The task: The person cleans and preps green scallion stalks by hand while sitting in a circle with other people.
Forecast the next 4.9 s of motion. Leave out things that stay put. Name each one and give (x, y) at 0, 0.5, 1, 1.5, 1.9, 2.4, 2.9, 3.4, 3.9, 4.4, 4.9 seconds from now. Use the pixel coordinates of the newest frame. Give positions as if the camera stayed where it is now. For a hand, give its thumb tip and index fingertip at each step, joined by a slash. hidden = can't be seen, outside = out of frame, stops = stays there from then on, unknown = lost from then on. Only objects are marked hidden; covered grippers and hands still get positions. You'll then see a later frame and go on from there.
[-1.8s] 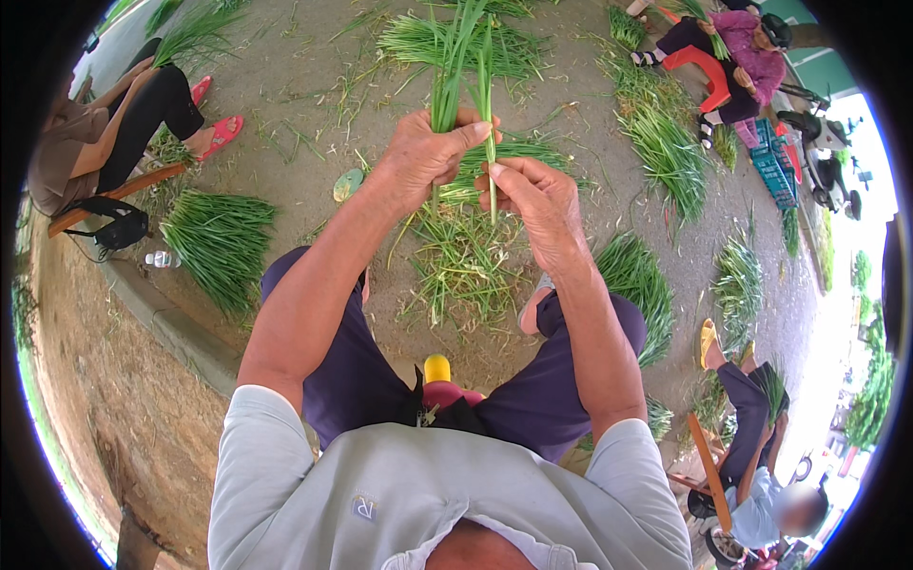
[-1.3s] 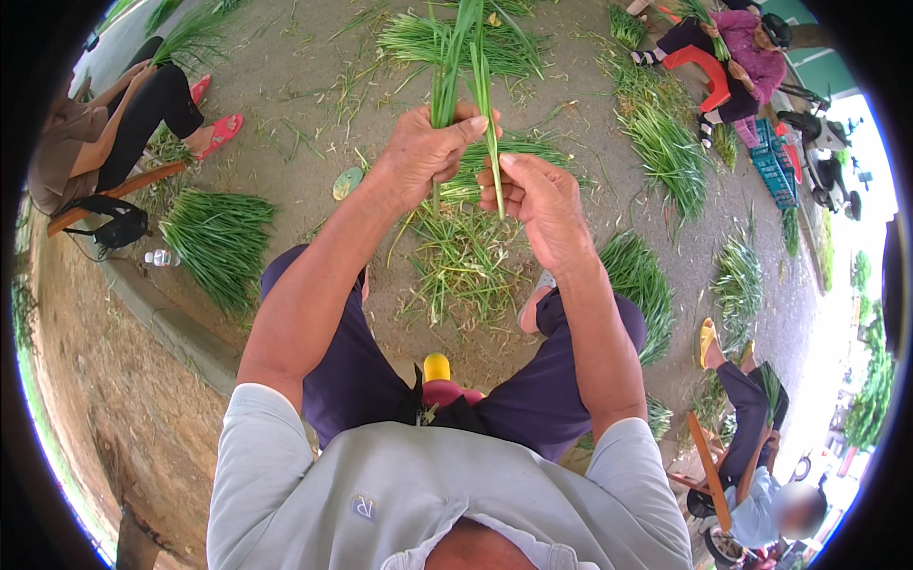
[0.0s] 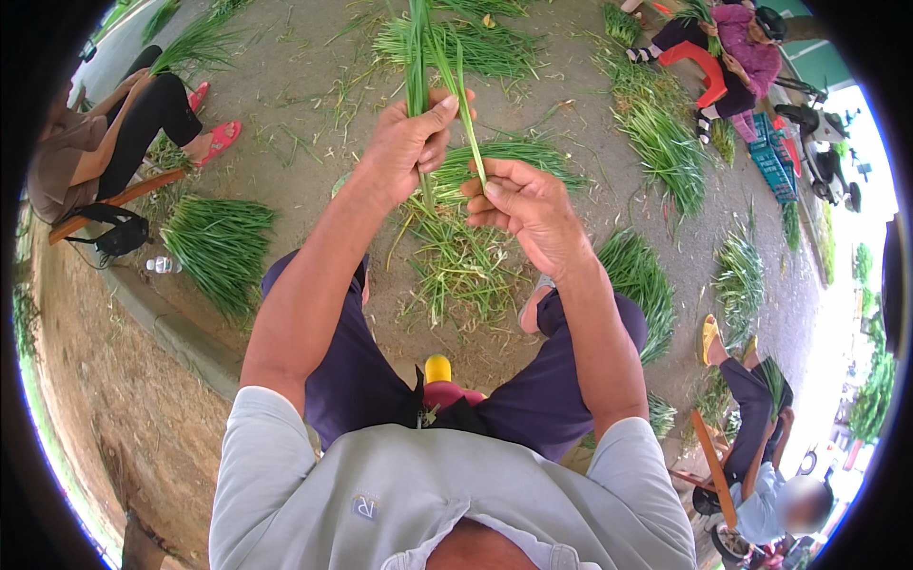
single green scallion stalk: (461, 94) (476, 94) (475, 93) (494, 100) (495, 99) (487, 99) (475, 94) (480, 94) (452, 85) (431, 74) (464, 84)
small bunch of green scallions: (417, 94) (443, 106) (445, 107) (466, 113) (468, 112) (463, 112) (448, 108) (455, 111) (427, 97) (406, 86) (440, 97)
left hand: (458, 103)/(471, 101) (481, 124)/(490, 129) (481, 120)/(497, 123) (497, 133)/(512, 139) (501, 135)/(515, 140) (495, 132)/(509, 136) (485, 125)/(496, 129) (488, 128)/(499, 135) (465, 105)/(475, 109) (443, 94)/(457, 93) (475, 115)/(487, 117)
right hand: (490, 183)/(473, 164) (490, 174)/(482, 168) (492, 173)/(484, 167) (511, 168)/(497, 170) (514, 169)/(498, 167) (515, 173)/(495, 164) (506, 169)/(494, 165) (507, 162)/(498, 170) (516, 170)/(509, 172) (509, 190)/(506, 196) (500, 185)/(491, 181)

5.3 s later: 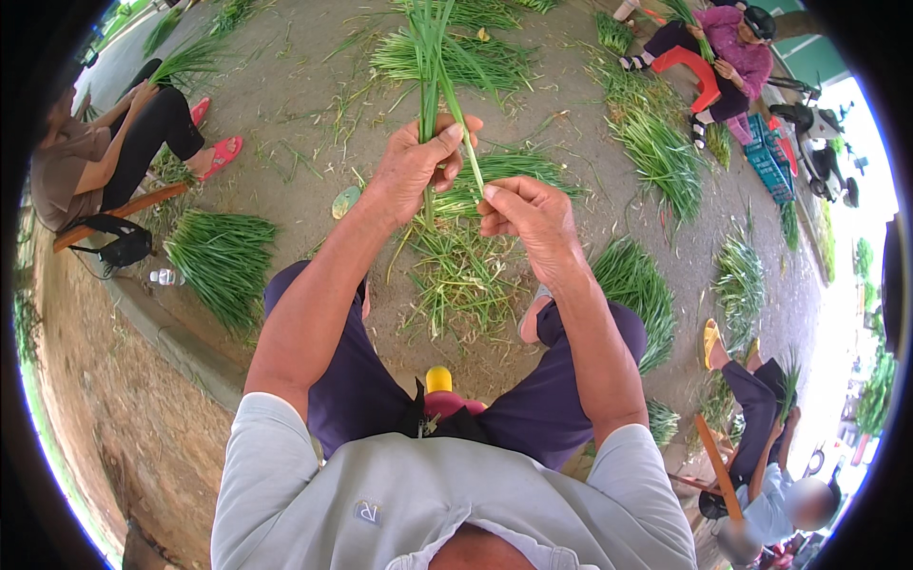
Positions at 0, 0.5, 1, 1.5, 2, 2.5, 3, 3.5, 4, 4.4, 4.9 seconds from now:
single green scallion stalk: (452, 100) (452, 100) (458, 108) (458, 109) (458, 112) (447, 115) (457, 123) (463, 127) (455, 122) (450, 116) (448, 118)
left hand: (463, 127)/(476, 128) (461, 127)/(472, 130) (462, 129)/(470, 136) (468, 131)/(470, 139) (470, 134)/(460, 146) (470, 132)/(452, 149) (483, 148)/(457, 161) (486, 152)/(452, 164) (479, 144)/(456, 158) (473, 141)/(449, 153) (473, 137)/(446, 150)
right hand: (495, 195)/(486, 193) (491, 195)/(481, 196) (486, 200)/(475, 201) (482, 204)/(481, 209) (496, 196)/(493, 205) (487, 212)/(488, 221) (491, 188)/(489, 197) (498, 190)/(500, 203) (518, 181)/(511, 190) (487, 204)/(480, 211) (495, 200)/(482, 199)

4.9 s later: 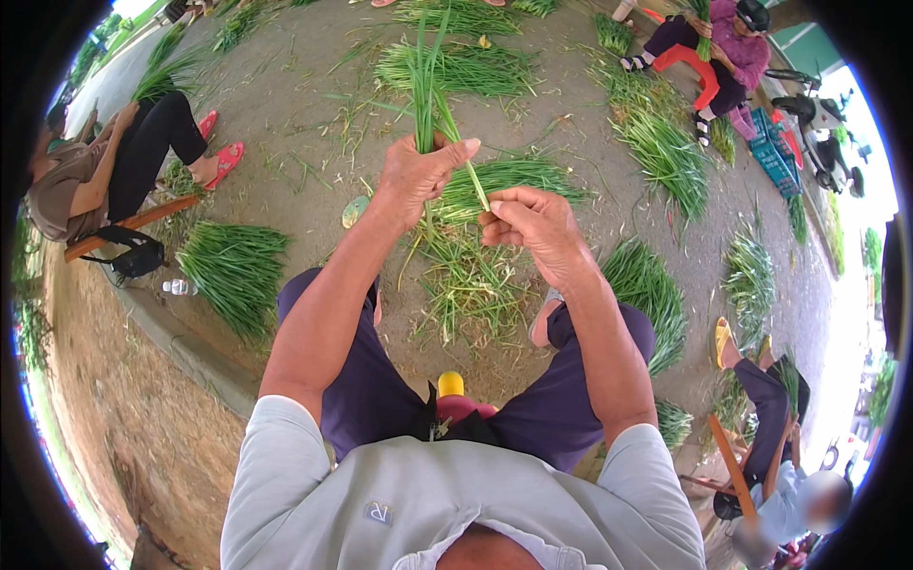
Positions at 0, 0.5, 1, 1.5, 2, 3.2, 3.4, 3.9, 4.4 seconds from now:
single green scallion stalk: (449, 125) (443, 121) (447, 122) (456, 119) (460, 126) (448, 141) (547, 171) (657, 342) (656, 347)
small bunch of green scallions: (424, 128) (424, 126) (429, 129) (436, 131) (432, 127) (322, 128) (339, 140) (359, 142) (389, 155)
left hand: (474, 143)/(449, 157) (463, 140)/(459, 154) (462, 143)/(467, 153) (469, 151)/(471, 157) (459, 149)/(473, 147) (338, 99)/(349, 92) (352, 107)/(362, 100) (377, 110)/(387, 102) (409, 118)/(422, 116)
right hand: (498, 204)/(485, 204) (500, 207)/(485, 204) (499, 197)/(487, 200) (484, 206)/(479, 216) (477, 224)/(472, 232) (550, 205)/(541, 218) (628, 246)/(616, 250) (649, 351)/(648, 349) (633, 367)/(629, 369)

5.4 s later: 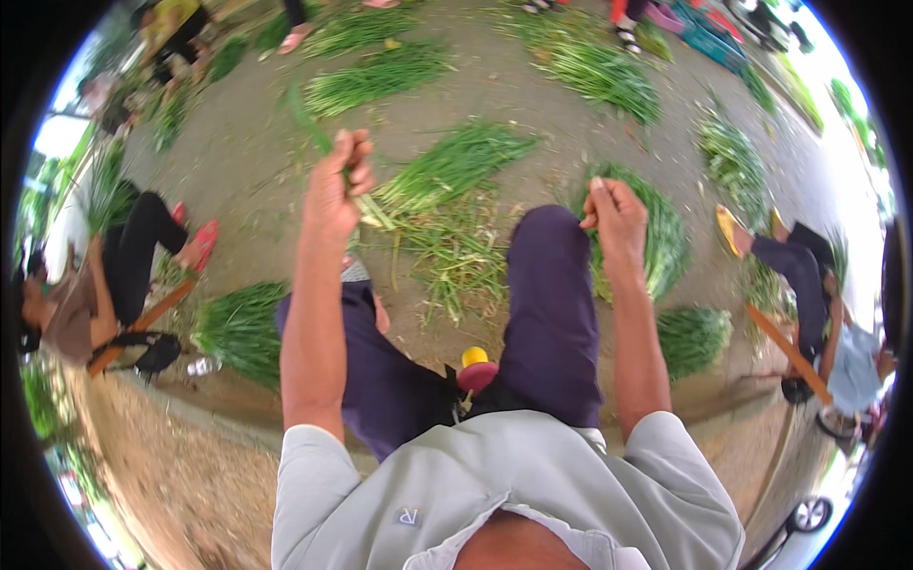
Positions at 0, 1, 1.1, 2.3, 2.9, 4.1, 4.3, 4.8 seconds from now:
small bunch of green scallions: (340, 164) (349, 142) (348, 141) (346, 134) (357, 138) stops
left hand: (344, 134)/(362, 137) (359, 123)/(382, 128) (359, 123)/(382, 128) (374, 132)/(380, 144) (378, 136)/(387, 142) (383, 136)/(396, 136) (384, 135)/(395, 137) (390, 137)/(384, 148)
right hand: (596, 182)/(587, 193) (394, 198)/(400, 189) (395, 197)/(400, 188) (415, 177)/(415, 175) (414, 174)/(416, 174) (425, 165)/(429, 179) (416, 171)/(415, 186) (420, 179)/(411, 185)

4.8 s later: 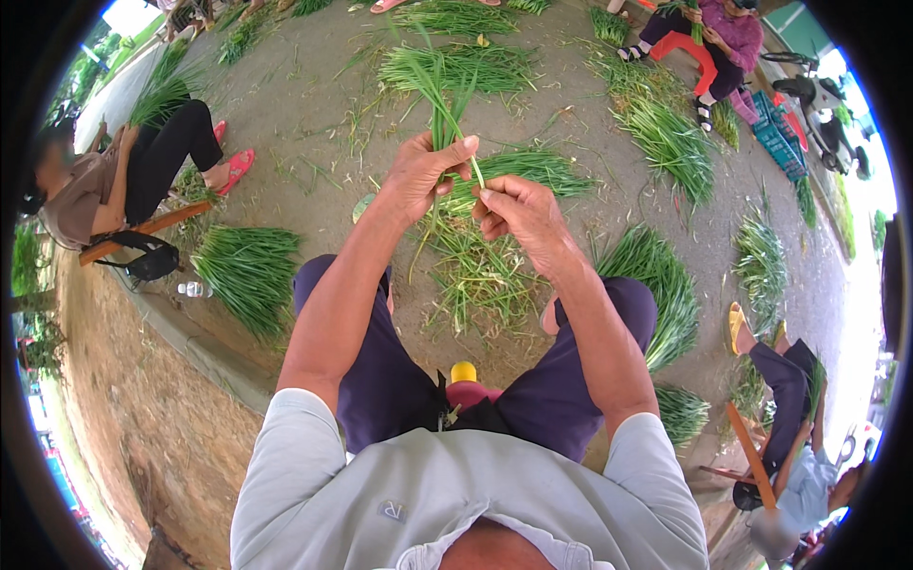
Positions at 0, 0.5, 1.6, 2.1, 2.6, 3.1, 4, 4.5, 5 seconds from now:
small bunch of green scallions: (441, 131) (441, 130) (446, 136) (446, 134) (444, 135) (438, 131) (460, 147) (460, 147) (443, 137)
left hand: (473, 142)/(461, 149) (477, 144)/(462, 150) (484, 149)/(472, 159) (483, 148)/(470, 157) (483, 150)/(466, 159) (479, 146)/(458, 157) (497, 169)/(484, 169) (498, 166)/(483, 169) (484, 150)/(468, 157)
right hand: (487, 194)/(475, 195) (491, 189)/(477, 194) (495, 195)/(481, 196) (499, 197)/(483, 196) (496, 193)/(488, 199) (512, 182)/(506, 194) (497, 194)/(485, 194) (498, 192)/(489, 198) (510, 184)/(508, 195)

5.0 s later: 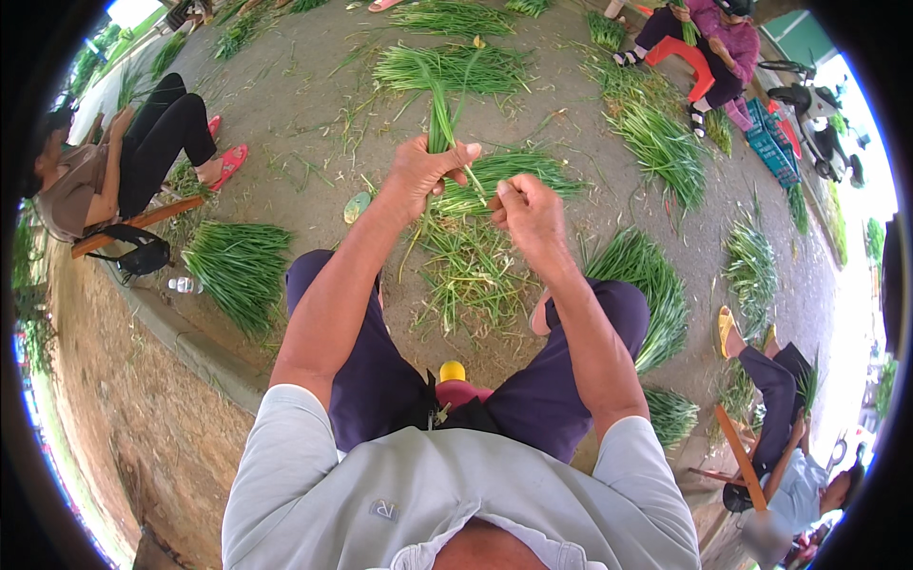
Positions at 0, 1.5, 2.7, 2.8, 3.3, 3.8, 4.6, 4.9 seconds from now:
small bunch of green scallions: (437, 135) (447, 139) (456, 145) (457, 144) (450, 141) (452, 142) (451, 141) (445, 138)
single green scallion stalk: (449, 131) (460, 135) (468, 136) (468, 135) (463, 134) stops
left hand: (477, 149)/(461, 156) (489, 157)/(470, 159) (500, 167)/(480, 174) (501, 168)/(481, 175) (494, 161)/(472, 166) stops
right hand: (502, 183)/(499, 195) (492, 193)/(479, 188) (484, 190)/(476, 197) (486, 191)/(477, 196) (490, 189)/(480, 197) (490, 195)/(490, 200) (484, 198)/(478, 209) (488, 200)/(479, 203)

